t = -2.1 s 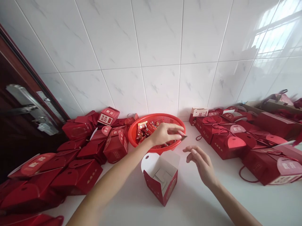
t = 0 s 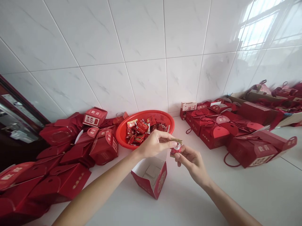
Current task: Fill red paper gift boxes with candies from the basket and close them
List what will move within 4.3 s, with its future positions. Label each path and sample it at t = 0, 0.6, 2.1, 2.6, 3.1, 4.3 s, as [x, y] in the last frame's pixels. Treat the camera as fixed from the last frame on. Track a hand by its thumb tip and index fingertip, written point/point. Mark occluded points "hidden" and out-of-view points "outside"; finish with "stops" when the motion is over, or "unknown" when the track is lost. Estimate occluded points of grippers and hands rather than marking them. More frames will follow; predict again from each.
small red candy with gold edge: [176, 146] [175, 147] [178, 148] [176, 157] [185, 151] [181, 152]
left hand: [179, 145]/[181, 146] [177, 145]/[179, 144] [178, 146]/[179, 147] [182, 158]/[180, 156] [144, 127]/[143, 126] [151, 128]/[152, 119]
right hand: [175, 153]/[176, 159] [176, 153]/[177, 160] [176, 155]/[180, 164] [173, 160]/[174, 161] [178, 152]/[181, 154] [179, 146]/[174, 151]

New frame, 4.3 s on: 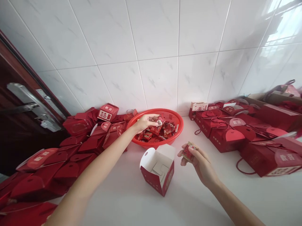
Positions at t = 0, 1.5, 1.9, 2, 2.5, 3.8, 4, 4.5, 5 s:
red candy packet with white label: [159, 122] [189, 149] [189, 149] [190, 149] [187, 150] [198, 152] [198, 152] [194, 155] [194, 156]
dark red snack packet with gold print: hidden hidden [146, 123] [147, 124] [177, 141] [190, 144] [190, 145] [186, 148] [185, 149]
left hand: [159, 125]/[161, 117] [145, 128]/[144, 125] [146, 126]/[147, 121] [148, 123]/[149, 116] [179, 140]/[184, 126] [171, 130]/[173, 129] [155, 136]/[156, 136] [152, 133]/[155, 129] [156, 143]/[163, 141]
right hand: [188, 146]/[183, 150] [190, 145]/[183, 144] [190, 145]/[183, 144] [190, 145]/[184, 144] [189, 146]/[182, 144] [194, 143]/[191, 145] [194, 142]/[192, 146] [190, 145]/[189, 151] [189, 145]/[189, 153]

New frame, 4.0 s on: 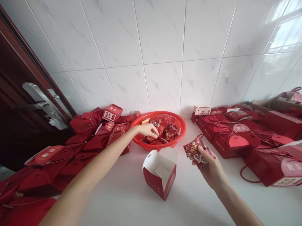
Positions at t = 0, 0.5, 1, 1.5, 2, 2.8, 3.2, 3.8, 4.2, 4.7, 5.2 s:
red candy packet with white label: [201, 156] [197, 159] [197, 160] [196, 161] [196, 161] [196, 161] [195, 162] [195, 161] [197, 151] hidden hidden
dark red snack packet with gold print: [193, 149] [189, 152] [188, 153] [187, 154] [187, 154] [187, 155] [186, 155] [187, 154] [189, 146] [172, 131] [170, 132]
orange-red wrapped candy: hidden hidden hidden hidden hidden hidden hidden [170, 130] [170, 135] [158, 123] [158, 128]
left hand: [157, 138]/[159, 138] [155, 135]/[158, 131] [159, 145]/[165, 143] [154, 131]/[158, 133] [166, 144]/[166, 139] [167, 140]/[172, 141] [168, 144]/[173, 145] [167, 134]/[171, 124] [166, 138]/[170, 134] [153, 127]/[156, 121] [152, 129]/[157, 124]
right hand: [197, 147]/[195, 150] [193, 149]/[192, 156] [192, 149]/[191, 157] [191, 150]/[190, 158] [191, 150]/[191, 158] [190, 150]/[191, 157] [190, 151]/[189, 157] [190, 150]/[191, 157] [191, 140]/[191, 147] [168, 122]/[172, 122] [161, 128]/[166, 124]

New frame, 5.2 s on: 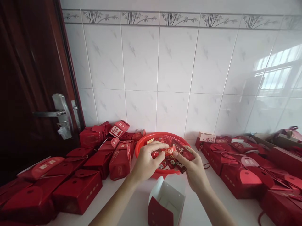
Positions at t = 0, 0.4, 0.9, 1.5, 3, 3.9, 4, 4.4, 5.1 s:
dark red snack packet with gold print: [182, 157] [181, 155] [185, 152] [185, 151] [186, 152] [186, 152] [186, 152] [189, 150] [183, 155]
left hand: [164, 151]/[169, 146] [170, 153]/[168, 145] [172, 151]/[169, 144] [172, 151]/[171, 148] [171, 151]/[172, 152] [170, 151]/[171, 153] [169, 150]/[171, 152] [172, 152]/[173, 149] [171, 149]/[169, 146]
right hand: [174, 151]/[176, 148] [174, 150]/[178, 151] [175, 150]/[180, 150] [176, 150]/[181, 151] [179, 151]/[184, 152] [179, 153]/[184, 152] [180, 152]/[184, 152] [182, 149]/[187, 150] [177, 152]/[181, 148]

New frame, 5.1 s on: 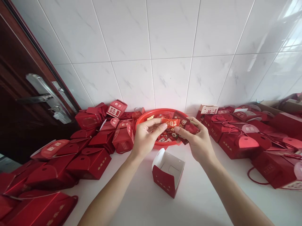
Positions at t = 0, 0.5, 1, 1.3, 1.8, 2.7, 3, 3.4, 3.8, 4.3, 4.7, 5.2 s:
open red paper gift box: [168, 172] [168, 172] [168, 172] [168, 172] [168, 172] [168, 172] [168, 172] [169, 171] [171, 164] stops
red candy packet with white label: hidden hidden hidden hidden hidden hidden hidden hidden [183, 135] [180, 135] [179, 137] [175, 125]
dark red snack packet with gold print: [183, 128] [183, 130] [182, 130] [182, 129] [183, 127] [183, 128] [185, 127] [181, 129] [173, 129] [161, 130] [165, 147] [162, 143]
orange-red wrapped candy: [172, 124] [172, 126] [172, 126] [171, 126] [172, 129] [168, 135] [163, 147] [173, 178] hidden hidden hidden hidden
left hand: [169, 124]/[167, 120] [168, 126]/[168, 123] [167, 122]/[168, 122] [167, 122]/[168, 123] [168, 124]/[169, 125] [168, 133]/[169, 130] [167, 152]/[171, 152] [158, 152]/[165, 154] [164, 133]/[172, 131] [160, 128]/[161, 125] [179, 140]/[178, 142] [174, 129]/[175, 131]
right hand: [175, 126]/[180, 122] [175, 129]/[178, 127] [174, 129]/[179, 126] [174, 131]/[179, 125] [177, 126]/[180, 123] [181, 122]/[184, 120] [183, 122]/[186, 120] [179, 122]/[182, 121] [177, 123]/[179, 124] [180, 119]/[176, 129] [180, 121]/[174, 132] [176, 126]/[180, 129]

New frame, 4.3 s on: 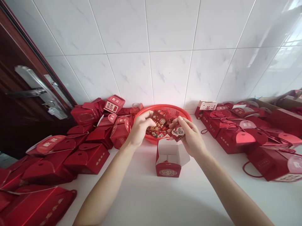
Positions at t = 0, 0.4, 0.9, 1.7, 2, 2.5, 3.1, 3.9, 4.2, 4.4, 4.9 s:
small red candy with gold edge: hidden hidden [188, 123] [186, 124] [186, 125] [188, 125] [187, 127] [189, 125] [188, 125] [190, 125] [180, 130]
red candy packet with white label: [178, 131] [177, 132] [173, 120] [172, 119] [173, 122] [174, 124] [173, 123] [171, 120] [170, 122] [171, 124] [166, 160]
dark red snack packet with gold print: [159, 126] [163, 142] [160, 138] [157, 137] [157, 138] [155, 141] [156, 139] [151, 139] [149, 138] stops
left hand: [158, 123]/[159, 120] [177, 135]/[176, 137] [173, 124]/[173, 127] [168, 120]/[168, 127] [167, 121]/[166, 129] [168, 125]/[168, 132] [165, 123]/[164, 131] [164, 122]/[165, 124] [164, 121]/[164, 127] [164, 123]/[163, 129] [165, 123]/[164, 130]
right hand: [179, 114]/[174, 124] [178, 116]/[172, 127] [175, 121]/[178, 124] [173, 124]/[177, 127] [172, 126]/[174, 127] [173, 130]/[177, 130] [171, 131]/[175, 137] [175, 124]/[182, 132] [174, 126]/[179, 133] [177, 126]/[179, 130] [169, 133]/[174, 135]

